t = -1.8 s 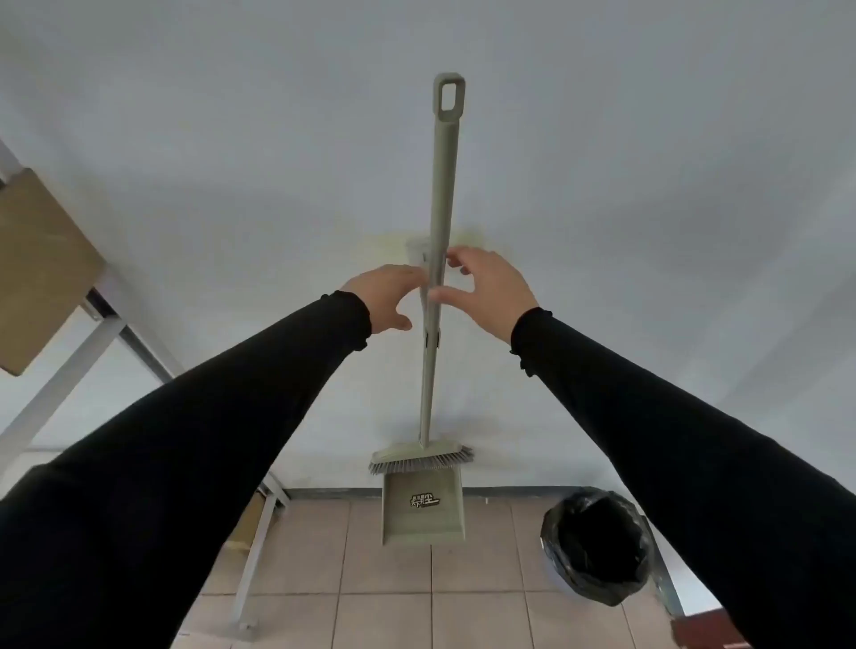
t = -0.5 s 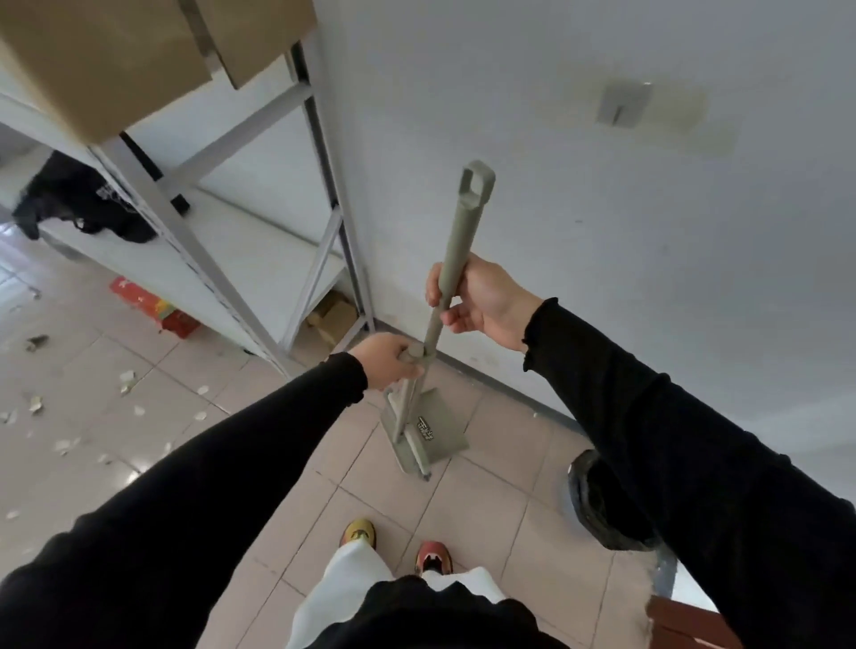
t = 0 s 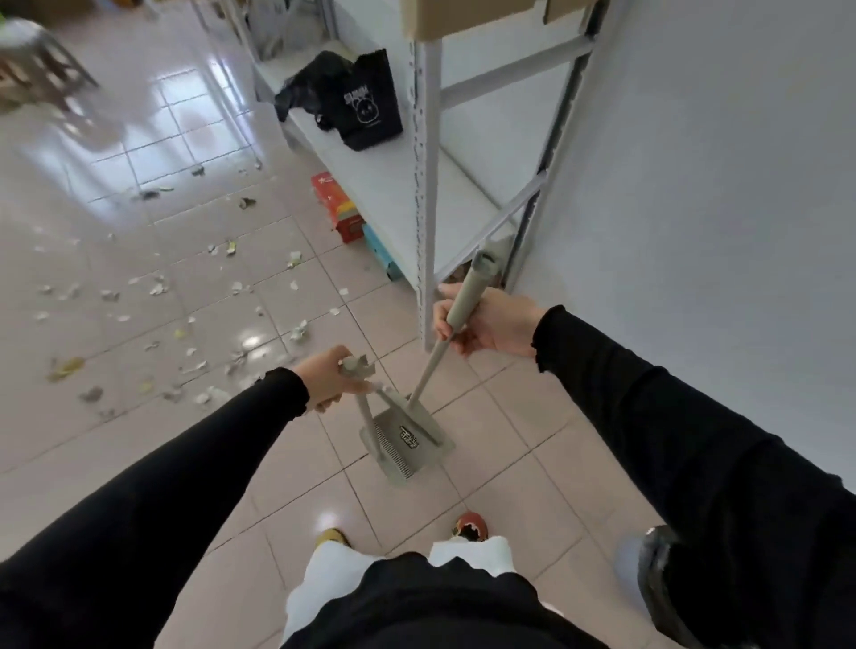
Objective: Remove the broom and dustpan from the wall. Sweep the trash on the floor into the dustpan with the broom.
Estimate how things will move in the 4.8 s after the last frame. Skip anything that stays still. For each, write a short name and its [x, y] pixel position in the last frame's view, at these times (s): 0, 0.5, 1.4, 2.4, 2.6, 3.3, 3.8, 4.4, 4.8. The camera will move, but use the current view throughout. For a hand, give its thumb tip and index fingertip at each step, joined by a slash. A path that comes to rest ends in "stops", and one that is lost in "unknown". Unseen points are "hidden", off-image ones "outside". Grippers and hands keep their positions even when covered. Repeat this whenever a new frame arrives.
gray-green long-handled broom: [439, 351] [313, 374] [276, 353] [197, 455] [199, 447] [181, 437] [196, 350] [175, 375] [86, 441]
gray-green long-handled dustpan: [399, 435] [172, 472] [111, 392] [43, 438] [37, 439] outside outside outside outside
left hand: [367, 389]/[355, 379] [174, 445]/[168, 447] [89, 395]/[92, 401] [64, 421]/[63, 427] [54, 433]/[52, 437] outside/[3, 449] outside outside outside
right hand: [439, 292]/[450, 333] [313, 408]/[312, 411] [270, 371]/[276, 377] [184, 484]/[187, 477] [181, 487]/[169, 473] [160, 470]/[171, 450] [176, 372]/[180, 375] [149, 410]/[162, 402] [42, 467]/[52, 465]

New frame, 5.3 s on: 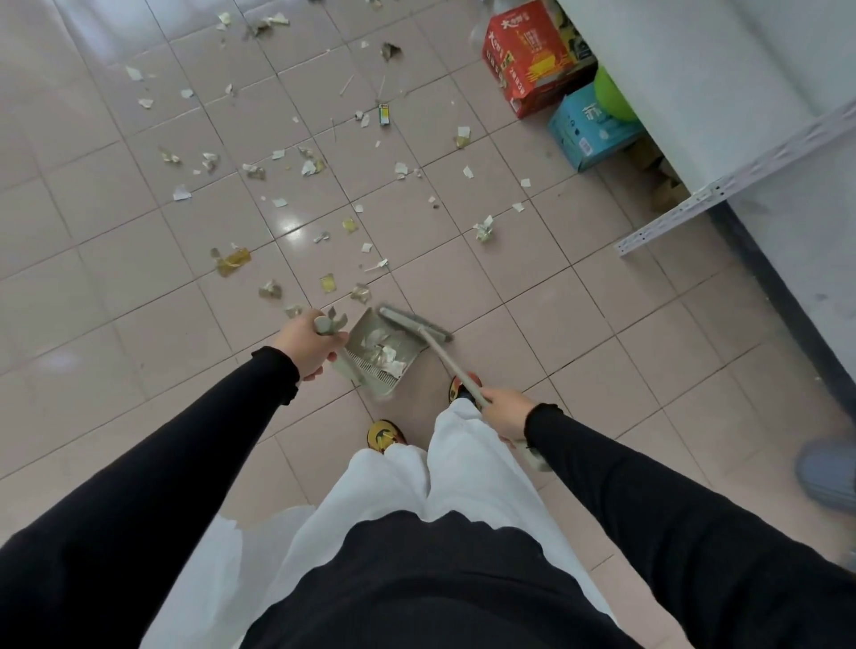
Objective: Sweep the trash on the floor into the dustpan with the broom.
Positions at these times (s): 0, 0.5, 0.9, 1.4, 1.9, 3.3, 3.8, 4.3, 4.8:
gray-green long-handled broom: [449, 363] [422, 276] [410, 321] [406, 331] [369, 303] [257, 316] [225, 336] [228, 338] [167, 281]
gray-green long-handled dustpan: [376, 353] [328, 337] [322, 325] [316, 335] [254, 354] [145, 370] [112, 375] [105, 369] [70, 318]
left hand: [345, 333]/[336, 334] [285, 322]/[282, 327] [285, 304]/[283, 310] [282, 319]/[278, 324] [190, 345]/[193, 349] [60, 390]/[69, 391] [42, 375]/[53, 381] [45, 366]/[53, 371] outside/[6, 320]
right hand: [492, 412]/[474, 411] [460, 323]/[448, 311] [464, 361]/[450, 361] [452, 373]/[435, 369] [416, 352]/[403, 335] [306, 365]/[303, 348] [264, 378]/[261, 381] [263, 380]/[263, 372] [221, 326]/[220, 306]

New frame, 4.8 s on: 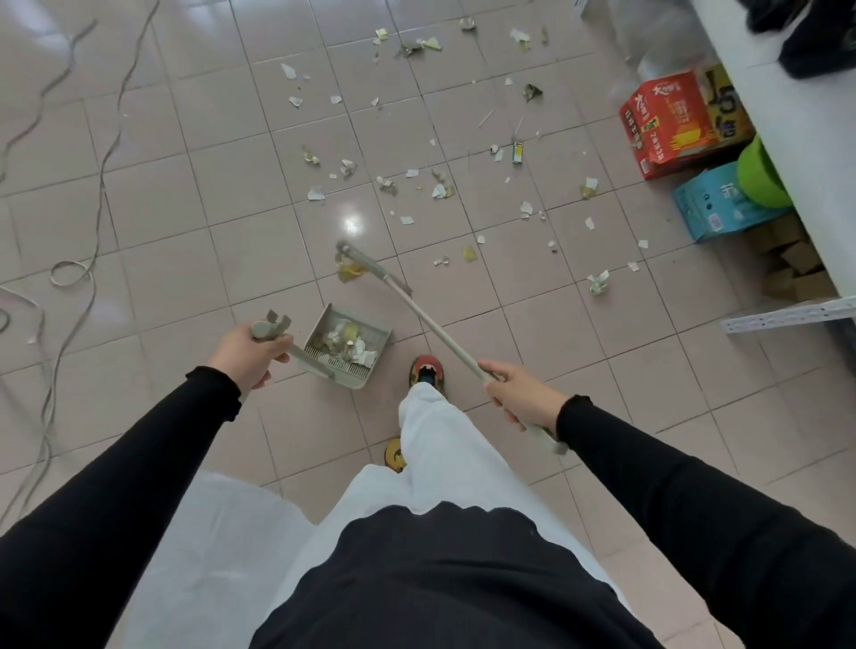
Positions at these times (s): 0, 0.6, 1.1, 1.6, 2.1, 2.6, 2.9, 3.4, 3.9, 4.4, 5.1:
gray-green long-handled broom: [435, 328] [393, 243] [368, 251] [386, 257] [511, 225] [485, 272] [489, 257] [548, 252] [752, 255] [779, 264] [753, 298]
gray-green long-handled dustpan: [341, 347] [323, 255] [296, 253] [312, 239] [389, 210] [419, 211] [430, 209] [479, 198] [654, 214] [723, 234] [721, 244]
orange-yellow wrapper scrap: [350, 270] [355, 267] [341, 305] [344, 285] hidden hidden hidden hidden hidden hidden hidden
left hand: [288, 335]/[288, 340] [268, 226]/[270, 237] [255, 232]/[254, 243] [275, 213]/[273, 218] [363, 178]/[361, 181] [397, 181]/[392, 188] [405, 180]/[400, 184] [464, 168]/[456, 173] [624, 189]/[617, 194] [699, 220]/[692, 224] [711, 225]/[696, 229]
right hand: [492, 385]/[476, 360] [428, 278]/[423, 280] [398, 298]/[388, 295] [427, 321]/[418, 299] [509, 273]/[515, 261] [521, 330]/[510, 313] [501, 303]/[491, 300] [548, 313]/[553, 300] [752, 300]/[747, 293] [791, 304]/[773, 301] [777, 347]/[750, 334]

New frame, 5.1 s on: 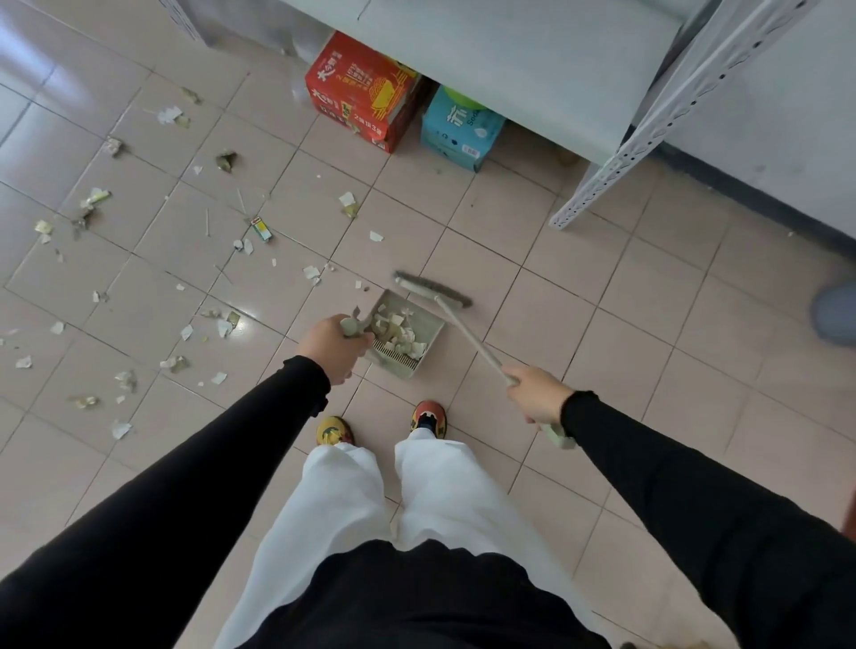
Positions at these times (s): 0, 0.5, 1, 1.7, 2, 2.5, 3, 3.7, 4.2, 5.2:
gray-green long-handled broom: [473, 341] [438, 276] [419, 368] [371, 395] [273, 435] [136, 490] [157, 466] outside outside outside
gray-green long-handled dustpan: [396, 335] [341, 346] [319, 357] [274, 398] [174, 483] outside outside outside outside outside
left hand: [367, 332]/[363, 338] [287, 358]/[286, 354] [275, 348]/[274, 353] [228, 407]/[227, 411] [113, 515]/[119, 507] outside outside outside outside outside
right hand: [518, 388]/[499, 373] [480, 322]/[468, 309] [492, 403]/[467, 382] [439, 438]/[425, 408] [331, 486]/[327, 444] [189, 552]/[200, 503] [166, 542]/[180, 504] outside outside outside

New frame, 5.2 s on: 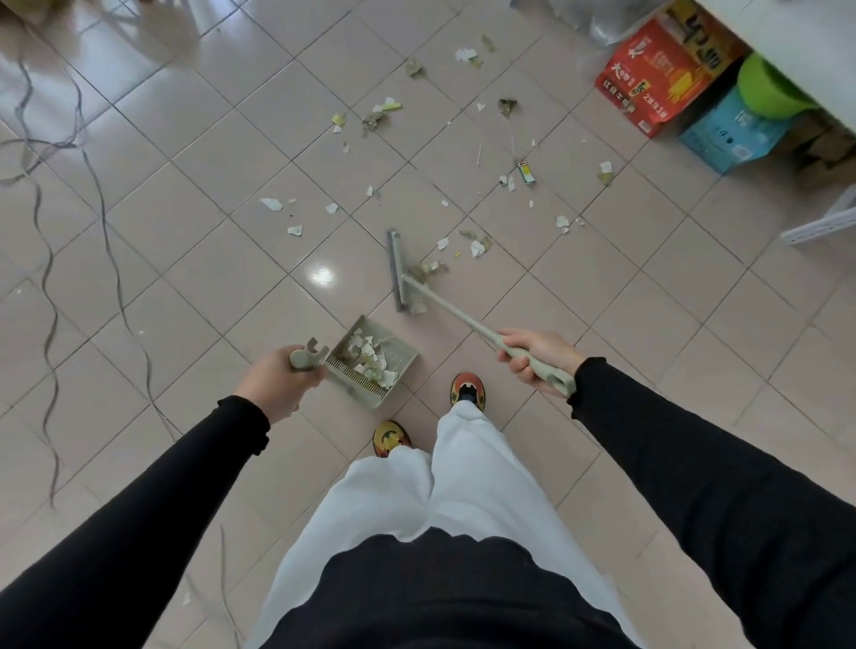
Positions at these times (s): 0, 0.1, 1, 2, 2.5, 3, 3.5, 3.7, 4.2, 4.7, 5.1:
gray-green long-handled broom: [461, 316] [472, 317] [484, 351] [564, 234] [572, 248] [552, 248] [621, 200] [685, 176] [761, 125] [762, 210] [743, 207]
gray-green long-handled dustpan: [365, 361] [369, 357] [393, 351] [460, 260] [486, 225] [484, 221] [538, 180] [581, 170] [674, 160] [685, 169] [685, 172]
left hand: [318, 370]/[315, 374] [323, 364]/[321, 367] [356, 338]/[352, 345] [424, 245]/[417, 248] [456, 194]/[448, 201] [455, 194]/[447, 200] [506, 160]/[502, 167] [553, 152]/[545, 158] [643, 154]/[638, 159] [659, 157]/[651, 165] [656, 161]/[649, 165]
right hand: [506, 342]/[495, 336] [523, 353]/[512, 342] [536, 409]/[517, 384] [591, 280]/[581, 266] [637, 285]/[606, 271] [611, 284]/[585, 274] [654, 260]/[645, 244] [709, 232]/[700, 219] [777, 156]/[764, 163] [836, 252]/[799, 241] [799, 246]/[763, 243]

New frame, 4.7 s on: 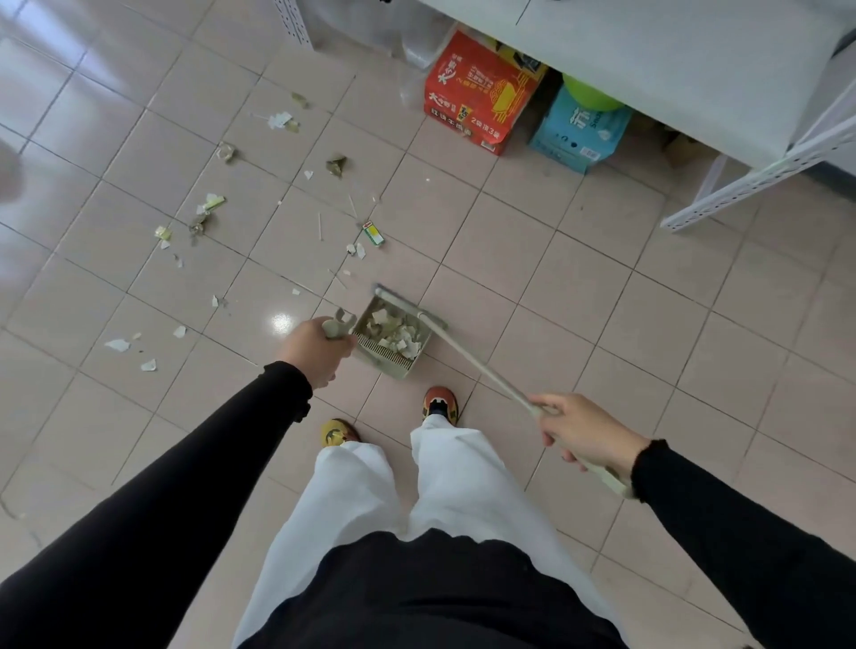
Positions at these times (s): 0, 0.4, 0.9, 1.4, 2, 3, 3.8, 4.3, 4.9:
gray-green long-handled broom: [479, 367] [472, 354] [459, 227] [415, 207] [389, 352] [314, 317] [332, 411] [218, 457] outside
gray-green long-handled dustpan: [388, 336] [389, 339] [354, 315] [312, 328] [288, 352] [267, 409] [260, 435] [133, 485] outside
small yellow and blue packet: [373, 233] [373, 233] [373, 233] [373, 233] [345, 315] [327, 347] [300, 359] [283, 367] [175, 397]
left hand: [344, 341]/[346, 343] [344, 345]/[345, 344] [297, 341]/[301, 337] [232, 362]/[234, 358] [226, 358]/[227, 364] [192, 430]/[197, 430] [203, 448]/[206, 451] [81, 525]/[88, 520] outside
right hand: [548, 422]/[527, 394] [525, 404]/[506, 387] [510, 278]/[498, 260] [432, 253]/[431, 257] [452, 388]/[438, 367] [367, 346]/[362, 349] [392, 418]/[381, 418] [288, 480]/[276, 452] [44, 475]/[54, 442]

